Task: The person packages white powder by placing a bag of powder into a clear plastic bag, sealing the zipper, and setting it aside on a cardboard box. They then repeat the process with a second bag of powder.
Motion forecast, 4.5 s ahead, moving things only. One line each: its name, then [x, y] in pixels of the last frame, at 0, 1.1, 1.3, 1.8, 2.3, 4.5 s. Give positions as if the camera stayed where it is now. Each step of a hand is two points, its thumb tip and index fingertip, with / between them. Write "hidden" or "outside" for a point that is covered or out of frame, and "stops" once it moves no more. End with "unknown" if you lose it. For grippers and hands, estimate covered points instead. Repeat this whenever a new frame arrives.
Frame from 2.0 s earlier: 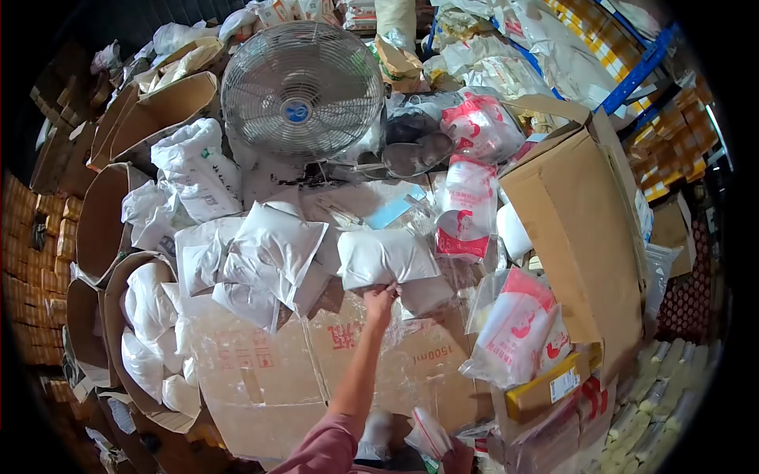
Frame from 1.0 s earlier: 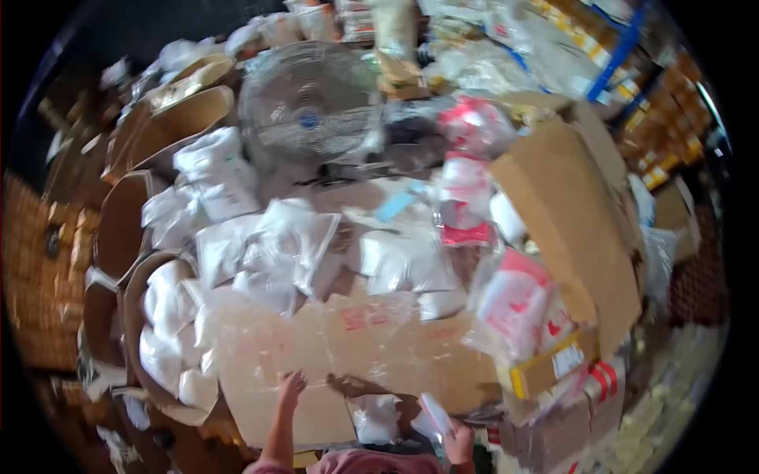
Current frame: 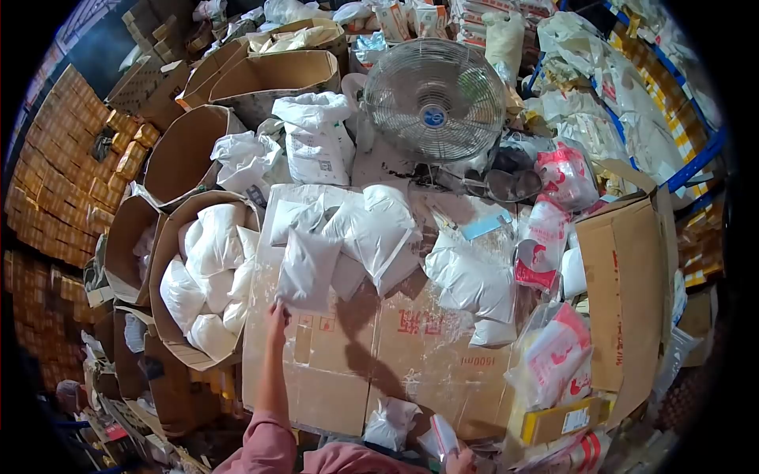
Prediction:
smooth white powder bag: [307, 270] [281, 313] stops
wrinkled white powder bag: [377, 237] [348, 239] [326, 283] [328, 319] stops
stack of clear zip bags: [440, 438] [449, 439] [429, 439] [417, 441] [413, 450] [573, 401]
left hand: [282, 301]/[286, 310] [339, 259]/[348, 275] [311, 314]/[318, 326] [328, 353]/[325, 341] [316, 349]/[318, 328] outside
right hand: [451, 447]/[456, 449] [460, 457]/[468, 451] [443, 451]/[453, 447] [436, 458]/[439, 451] [430, 459]/[434, 452] [593, 405]/[594, 398]

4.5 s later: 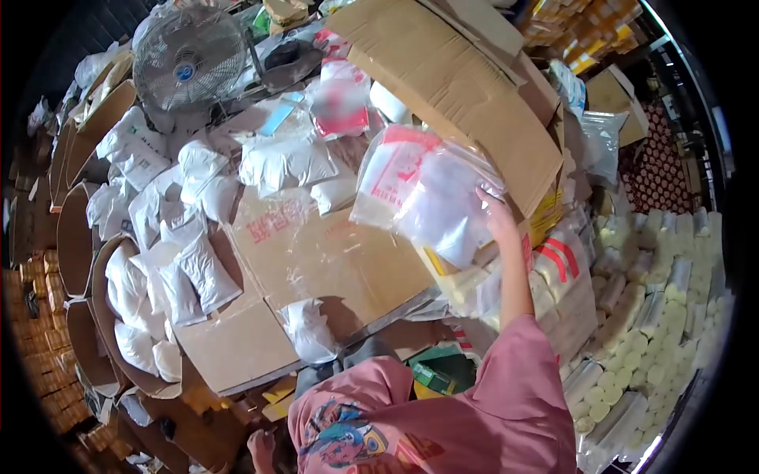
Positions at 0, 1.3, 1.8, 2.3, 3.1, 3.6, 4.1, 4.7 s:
stack of clear zip bags: [448, 204] [443, 187] stops
labeled white powder bag: [308, 329] [308, 329] [300, 296] [262, 340] [245, 373] [239, 374] [242, 364] [249, 365]
clear zip bag with red seal: hidden [304, 341] [301, 321] [261, 347] [244, 380] [234, 383] [236, 373] [247, 372]
left hand: [266, 434]/[263, 430] [286, 333]/[288, 329] [279, 328]/[276, 323] [244, 367]/[243, 361] [231, 384]/[231, 383] [228, 393]/[227, 393] [221, 377]/[222, 372] [229, 371]/[225, 369]
right hand: [479, 196]/[477, 190] [321, 324]/[323, 317] [320, 290]/[319, 280] [285, 328]/[280, 323] [259, 378]/[257, 371] [249, 368]/[242, 365] [218, 310]/[200, 292] [251, 375]/[249, 362]

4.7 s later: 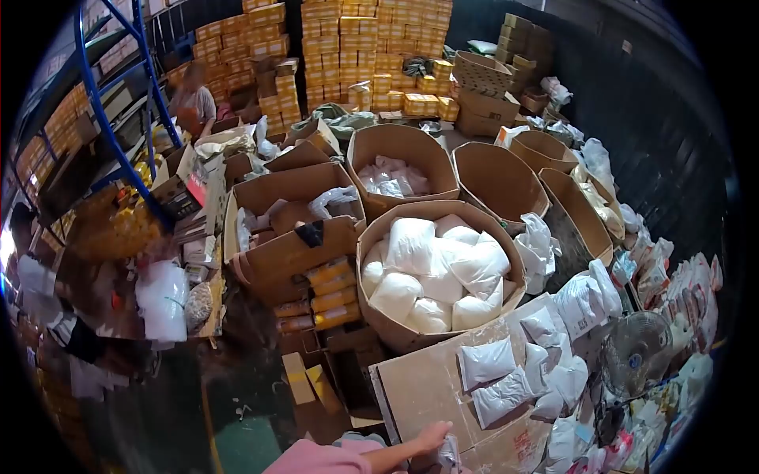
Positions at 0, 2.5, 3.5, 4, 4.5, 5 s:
clear zip bag with red seal: [447, 457] [430, 455] [444, 460] stops
left hand: [445, 435]/[446, 430] [431, 439]/[434, 436] [437, 442]/[435, 439] [437, 443]/[441, 441] [435, 447]/[437, 446] [436, 451]/[439, 447]
right hand: [447, 463]/[456, 459] [441, 470]/[441, 468] outside outside/[451, 470] stops

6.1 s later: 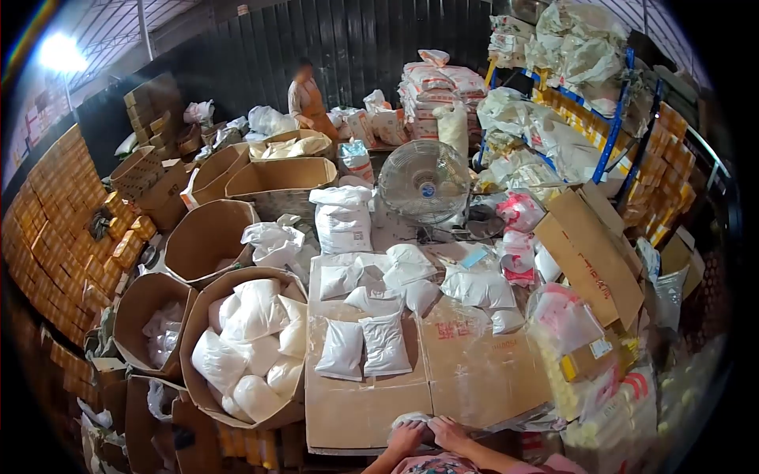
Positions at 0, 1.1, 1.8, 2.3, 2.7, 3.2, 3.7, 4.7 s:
labeled white powder bag: [412, 423] [418, 427] [417, 425] [415, 427] [418, 430] [431, 430] [436, 383] [430, 396]
clear zip bag with red seal: [412, 427] [417, 431] [415, 432] [414, 435] [418, 436] [430, 433] [436, 389] [430, 403]
left hand: [422, 434]/[424, 424] [391, 442]/[391, 442] [399, 439]/[395, 434] [396, 444]/[395, 440] [401, 441]/[400, 440] [403, 424]/[402, 426] [418, 401]/[415, 410] [435, 424]/[437, 424]
right hand: [436, 430]/[430, 425] [438, 433]/[434, 428] [431, 432]/[438, 426] [429, 433]/[427, 437] [437, 430]/[437, 434] [451, 416]/[452, 422] [454, 401]/[453, 408] [447, 420]/[450, 423]

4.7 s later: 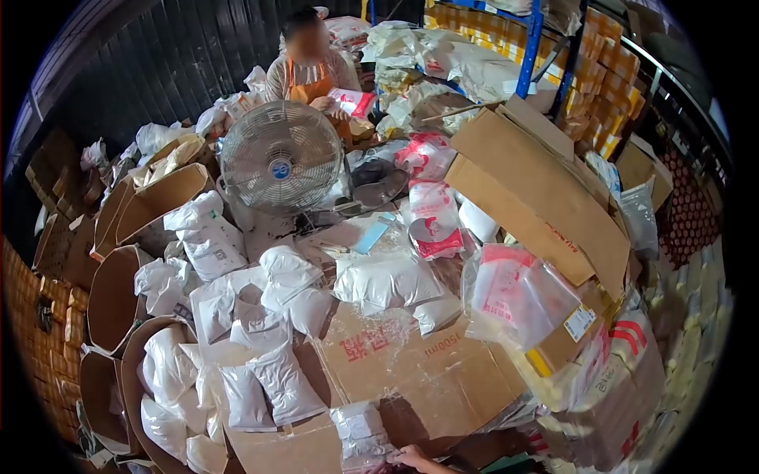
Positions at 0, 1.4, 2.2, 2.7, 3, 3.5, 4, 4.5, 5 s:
labeled white powder bag: [361, 434] [361, 433] [363, 433] [363, 432] [362, 432] [360, 430] [371, 429] stops
clear zip bag with red seal: [363, 442] [366, 439] [368, 441] [368, 439] [365, 440] [363, 438] [373, 437] stops
small red-printed pack of bags: [351, 103] [468, 394] [532, 385] [588, 318] [566, 322] stops
left hand: [377, 465]/[380, 464] [396, 456]/[399, 455] [400, 466]/[401, 462] [402, 456]/[406, 455] [404, 456]/[405, 456] [394, 459]/[397, 458] [400, 461]/[398, 459] [399, 457]/[397, 454] [373, 465]/[374, 464]
right hand: [389, 461]/[396, 459] [438, 413]/[440, 380] [525, 389]/[522, 390] [597, 355]/[595, 358] [578, 376]/[578, 379] [403, 453]/[405, 450] [401, 458]/[405, 458] stops

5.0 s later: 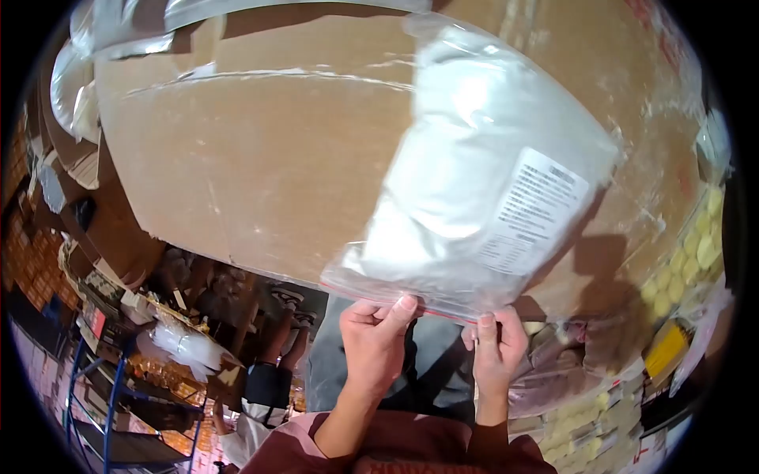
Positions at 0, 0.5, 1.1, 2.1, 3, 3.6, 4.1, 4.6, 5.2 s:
labeled white powder bag: [480, 178] [488, 191] hidden outside hidden hidden hidden hidden hidden
clear zip bag with red seal: [468, 199] [477, 212] outside outside hidden hidden hidden hidden hidden
left hand: [405, 303]/[407, 298] [316, 282]/[328, 284] outside [116, 467]/[130, 449] [146, 317]/[145, 312] [107, 255]/[109, 263] unknown
right hand: [484, 316]/[481, 324] [502, 308]/[509, 307] outside/[538, 437] unknown

